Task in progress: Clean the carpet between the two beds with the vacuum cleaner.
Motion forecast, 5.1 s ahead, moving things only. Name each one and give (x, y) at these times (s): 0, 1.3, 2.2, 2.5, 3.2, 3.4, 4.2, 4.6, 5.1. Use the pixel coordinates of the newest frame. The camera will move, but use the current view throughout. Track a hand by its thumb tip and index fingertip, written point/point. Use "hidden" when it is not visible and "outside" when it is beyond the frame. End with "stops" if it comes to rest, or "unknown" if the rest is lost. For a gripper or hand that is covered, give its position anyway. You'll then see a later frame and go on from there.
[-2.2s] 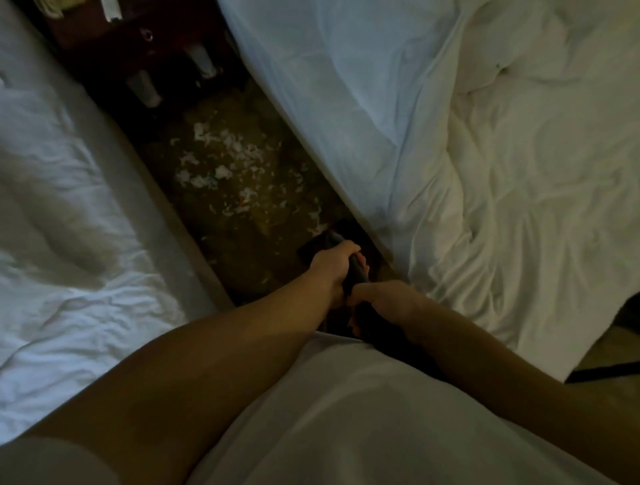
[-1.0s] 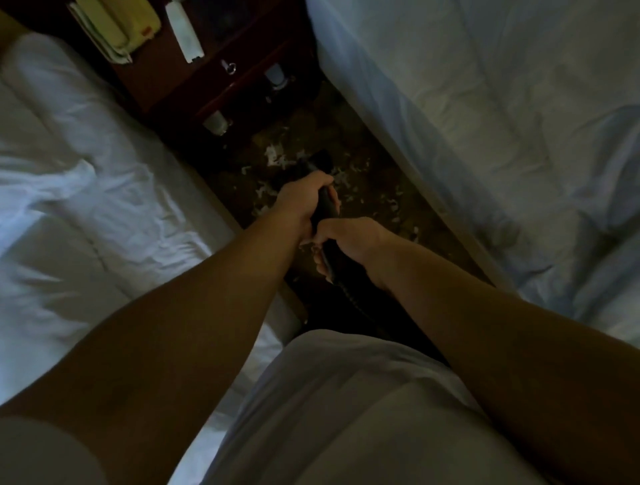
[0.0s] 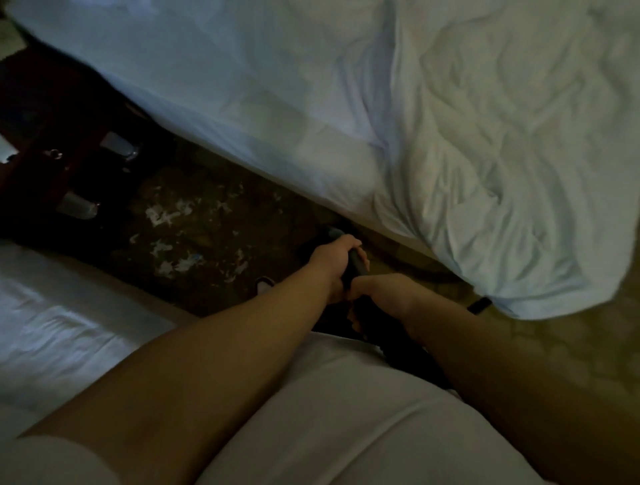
black vacuum cleaner wand with floor nozzle: (353, 265) (141, 244) (263, 258) (319, 258) (340, 222) (297, 200) (121, 160) (172, 177) (275, 189)
left hand: (358, 244)/(360, 259) (148, 228)/(149, 234) (260, 242)/(264, 247) (313, 242)/(317, 248) (338, 206)/(340, 213) (298, 186)/(299, 192) (131, 149)/(128, 152) (179, 167)/(178, 170) (279, 178)/(280, 185)
right hand: (348, 298)/(348, 306) (142, 269)/(149, 273) (274, 278)/(283, 287) (337, 282)/(345, 289) (351, 249)/(357, 260) (303, 225)/(309, 235) (122, 179)/(129, 189) (172, 194)/(180, 205) (275, 209)/(280, 217)

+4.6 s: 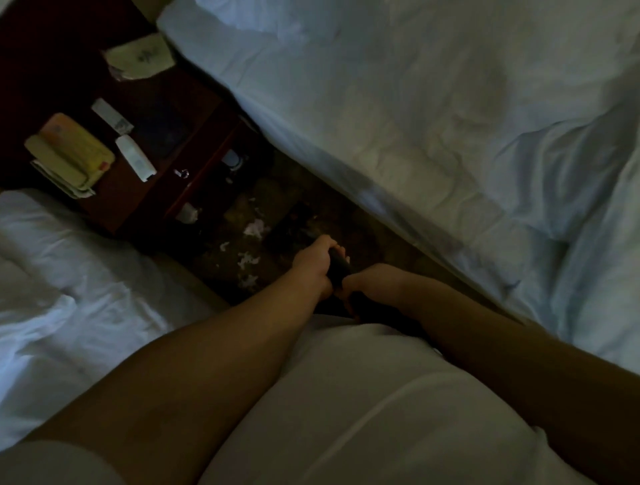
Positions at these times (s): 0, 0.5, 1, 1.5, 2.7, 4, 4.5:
black vacuum cleaner wand with floor nozzle: (337, 264) (462, 312) (385, 283) (285, 237) (280, 298) (395, 309) (281, 253)
left hand: (337, 245)/(338, 251) (455, 285)/(460, 299) (387, 265)/(390, 276) (290, 218)/(289, 224) (279, 281)/(280, 284) (393, 284)/(395, 291) (286, 237)/(286, 241)
right hand: (345, 295)/(347, 304) (476, 353)/(475, 359) (392, 317)/(397, 323) (291, 265)/(294, 275) (294, 326)/(300, 327) (412, 348)/(417, 357) (289, 286)/(293, 293)

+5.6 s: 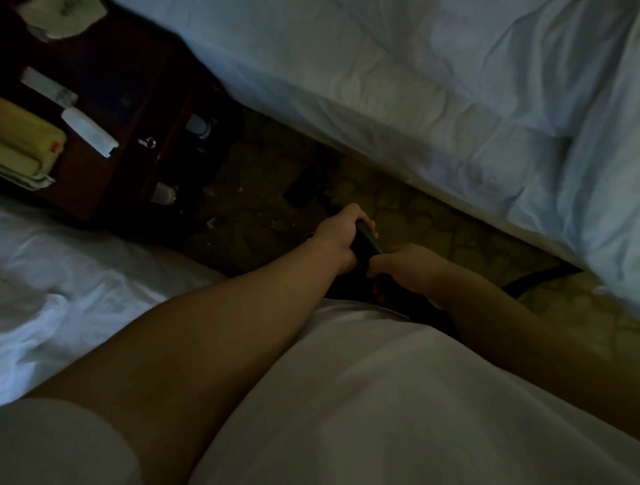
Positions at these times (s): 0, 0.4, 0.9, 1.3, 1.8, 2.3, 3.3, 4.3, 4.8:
black vacuum cleaner wand with floor nozzle: (362, 241) (522, 328) outside outside (491, 246) (293, 205) (455, 230) (235, 221) (225, 241)
left hand: (367, 220)/(366, 223) (526, 302)/(527, 309) outside outside (490, 224)/(491, 227) (289, 190)/(291, 193) (444, 214)/(452, 217) (235, 206)/(235, 207) (226, 228)/(223, 229)
right hand: (368, 274)/(371, 281) (526, 372)/(520, 376) outside outside (508, 284)/(507, 295) (311, 231)/(318, 235) (487, 257)/(492, 267) (253, 245)/(258, 246) (243, 262)/(248, 263)

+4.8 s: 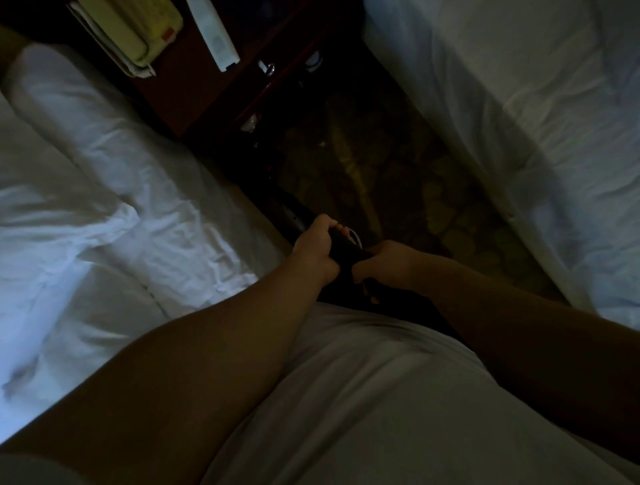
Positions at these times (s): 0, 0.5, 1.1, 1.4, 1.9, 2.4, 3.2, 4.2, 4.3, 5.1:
black vacuum cleaner wand with floor nozzle: (340, 246) (440, 259) (496, 396) (513, 430) (483, 430) (449, 359) (548, 448) outside outside outside
left hand: (341, 228)/(341, 230) (441, 234)/(443, 240) (486, 365)/(489, 371) (500, 392)/(502, 399) (470, 389)/(474, 394) (435, 330)/(437, 333) (524, 414)/(521, 411) outside outside outside
right hand: (357, 282)/(359, 283) (453, 302)/(458, 309) (519, 444)/(528, 454) (541, 484)/outside (508, 480)/outside (471, 398)/(480, 407) outside outside outside outside

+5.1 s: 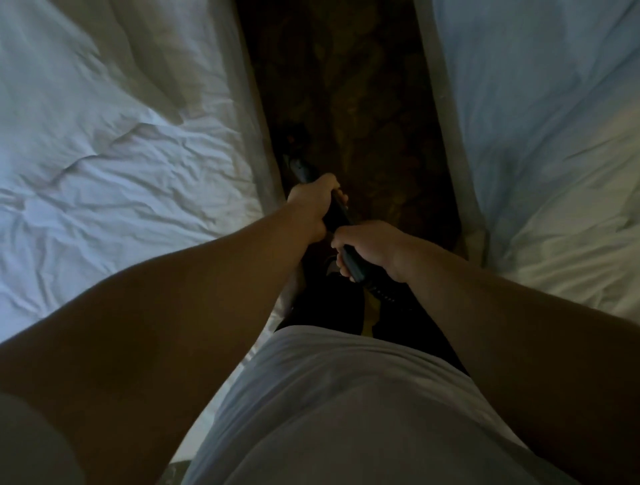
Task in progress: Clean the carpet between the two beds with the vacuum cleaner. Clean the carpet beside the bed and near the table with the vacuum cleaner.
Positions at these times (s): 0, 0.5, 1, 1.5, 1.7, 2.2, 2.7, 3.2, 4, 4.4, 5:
black vacuum cleaner wand with floor nozzle: (334, 212) (353, 229) (392, 270) (355, 250) (396, 312) (499, 468) outside outside outside outside outside
left hand: (339, 191)/(337, 194) (357, 208)/(357, 212) (393, 245)/(393, 251) (358, 226)/(354, 230) (397, 289)/(398, 292) (492, 424)/(495, 434) outside outside outside outside outside
right hand: (332, 244)/(338, 255) (353, 268)/(355, 281) (390, 310)/(394, 325) (353, 290)/(355, 299) (397, 355)/(398, 361) outside outside outside outside outside outside

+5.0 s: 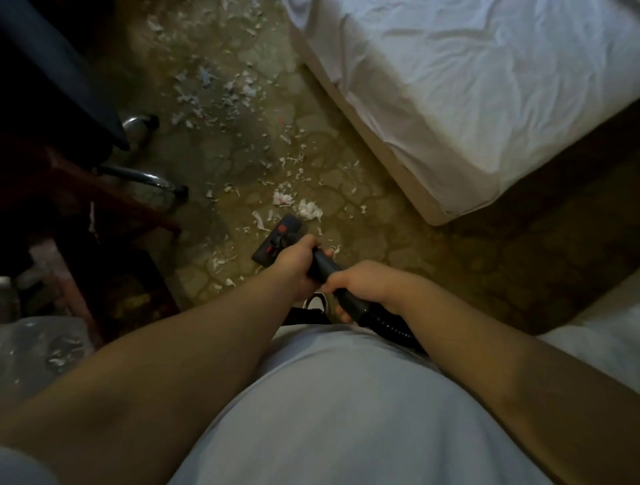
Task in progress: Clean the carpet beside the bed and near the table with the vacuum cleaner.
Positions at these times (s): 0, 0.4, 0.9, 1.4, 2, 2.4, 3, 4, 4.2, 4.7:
black vacuum cleaner wand with floor nozzle: (321, 266) (332, 236) (458, 205) (401, 162) (209, 111) (230, 96) (410, 148) (392, 115) (332, 81) (275, 56)
left hand: (324, 249)/(324, 251) (329, 214)/(331, 217) (453, 191)/(456, 193) (394, 146)/(395, 150) (211, 100)/(215, 105) (234, 84)/(235, 90) (411, 135)/(407, 144) (392, 108)/(392, 111) (334, 75)/(335, 79) (279, 50)/(281, 54)
right hand: (322, 289)/(333, 299) (331, 256)/(339, 265) (467, 222)/(471, 234) (408, 172)/(412, 188) (202, 116)/(213, 129) (218, 102)/(228, 118) (408, 154)/(408, 172) (394, 118)/(397, 134) (331, 80)/(336, 96) (270, 55)/(279, 73)

